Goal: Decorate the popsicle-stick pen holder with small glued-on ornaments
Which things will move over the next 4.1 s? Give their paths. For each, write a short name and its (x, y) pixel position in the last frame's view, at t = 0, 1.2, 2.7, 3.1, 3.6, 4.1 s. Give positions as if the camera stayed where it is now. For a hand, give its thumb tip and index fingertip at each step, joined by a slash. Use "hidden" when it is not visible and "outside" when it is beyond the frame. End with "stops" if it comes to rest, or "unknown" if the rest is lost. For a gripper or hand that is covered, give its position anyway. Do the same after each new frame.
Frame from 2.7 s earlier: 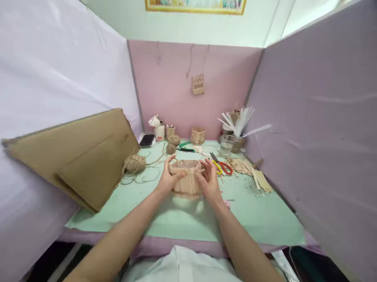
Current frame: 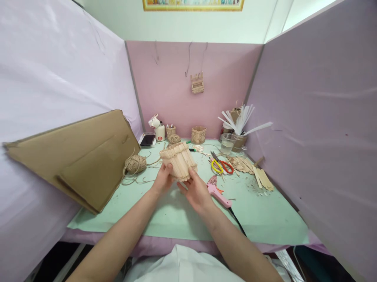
pink hot glue gun: (217, 193) (217, 193) (217, 193) (210, 188) (194, 176) (184, 176)
right hand: (191, 167)/(184, 166) (196, 178)/(190, 167) (215, 193)/(219, 186) (213, 195)/(217, 194) (208, 184)/(202, 187) (201, 185)/(197, 186)

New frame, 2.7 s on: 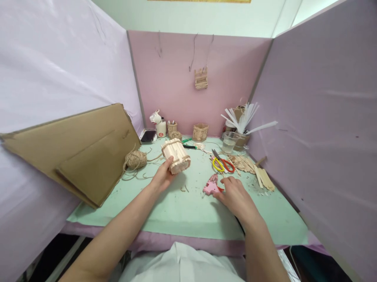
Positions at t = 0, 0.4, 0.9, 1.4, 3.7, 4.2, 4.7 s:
pink hot glue gun: (213, 187) (213, 187) (210, 175) (204, 175) stops
right hand: (216, 191)/(220, 184) (213, 193)/(218, 192) (210, 182)/(204, 185) (203, 183)/(198, 184) (205, 184)/(199, 182) stops

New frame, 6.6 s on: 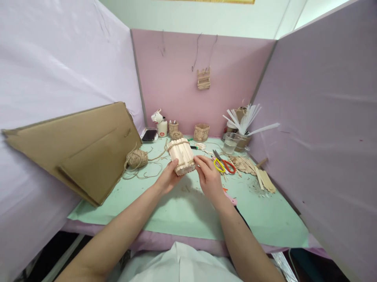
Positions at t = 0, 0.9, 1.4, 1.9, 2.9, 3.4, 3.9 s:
popsicle-stick pen holder with twine trim: (181, 157) (180, 156) (180, 156) (183, 157) (189, 163) stops
left hand: (179, 158)/(186, 155) (179, 158)/(184, 155) (179, 159)/(181, 157) (182, 160)/(182, 156) (188, 165)/(185, 163) (190, 169)/(181, 159) (190, 170)/(181, 157)
right hand: (199, 167)/(192, 157) (191, 173)/(187, 160) (190, 174)/(186, 160) (201, 167)/(197, 162) (201, 172)/(198, 177) (197, 174)/(196, 178) (196, 173)/(199, 161)

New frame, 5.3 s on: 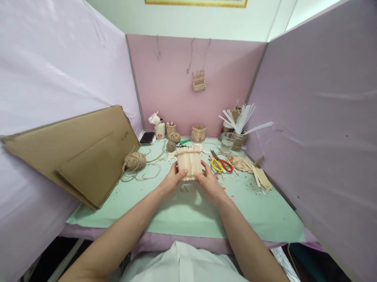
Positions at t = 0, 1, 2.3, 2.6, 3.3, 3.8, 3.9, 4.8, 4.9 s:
popsicle-stick pen holder with twine trim: (189, 163) (186, 158) (191, 159) (193, 158) (194, 157) (196, 156) (195, 156) (191, 159) (189, 160)
left hand: (188, 168)/(185, 160) (181, 162)/(184, 159) unknown
right hand: (195, 173)/(200, 159) (201, 167)/(204, 157) (194, 170)/(200, 158) (197, 169)/(201, 157) (200, 169)/(201, 155) (204, 166)/(201, 159) (205, 165)/(201, 159) unknown

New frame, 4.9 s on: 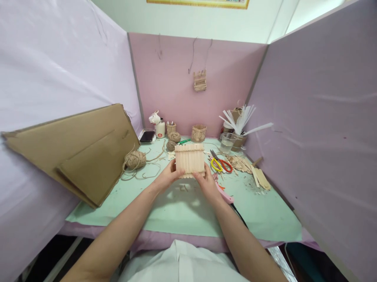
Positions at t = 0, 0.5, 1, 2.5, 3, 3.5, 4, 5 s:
popsicle-stick pen holder with twine trim: (190, 160) (189, 159) (183, 158) (186, 174) (187, 176) (181, 173) (185, 168) (189, 165)
left hand: (184, 169)/(185, 158) (182, 165)/(183, 157) (174, 159)/(185, 160) (183, 169)/(179, 153) (182, 169)/(178, 153) (166, 156)/(180, 153) (178, 165)/(177, 151) (189, 187)/(179, 150)
right hand: (195, 172)/(199, 158) (202, 166)/(199, 159) (205, 165)/(196, 161) (196, 171)/(202, 155) (196, 172)/(203, 155) (199, 168)/(178, 175) (194, 171)/(192, 162) (188, 180)/(190, 163)

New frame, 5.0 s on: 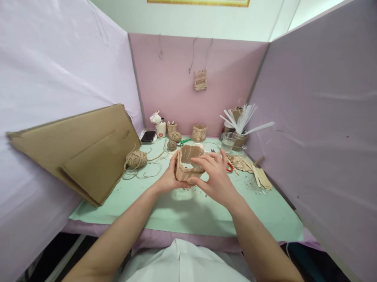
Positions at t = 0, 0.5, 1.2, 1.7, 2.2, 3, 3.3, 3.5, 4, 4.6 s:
popsicle-stick pen holder with twine trim: (190, 164) (189, 163) (185, 162) (186, 158) (183, 162) (180, 162) (181, 155) (183, 151) (188, 154) (188, 155)
pink hot glue gun: (226, 193) (226, 193) (226, 193) (226, 193) (226, 193) (226, 193) (218, 190) (217, 188) (229, 185) (247, 194)
left hand: (190, 186)/(180, 149) (192, 184)/(178, 148) (184, 179)/(183, 152) (169, 157)/(183, 154) (181, 164)/(177, 150) (179, 165)/(167, 146) (178, 159)/(168, 138) (182, 157)/(178, 139) (188, 165)/(179, 141) (196, 185)/(197, 176)
right hand: (189, 179)/(191, 162) (187, 172)/(189, 175) (194, 173)/(199, 137) (193, 167)/(189, 152) (189, 164)/(190, 153) (203, 173)/(205, 159) (221, 199)/(222, 190) (217, 197)/(221, 191) (229, 186)/(232, 190) (248, 198)/(254, 199)

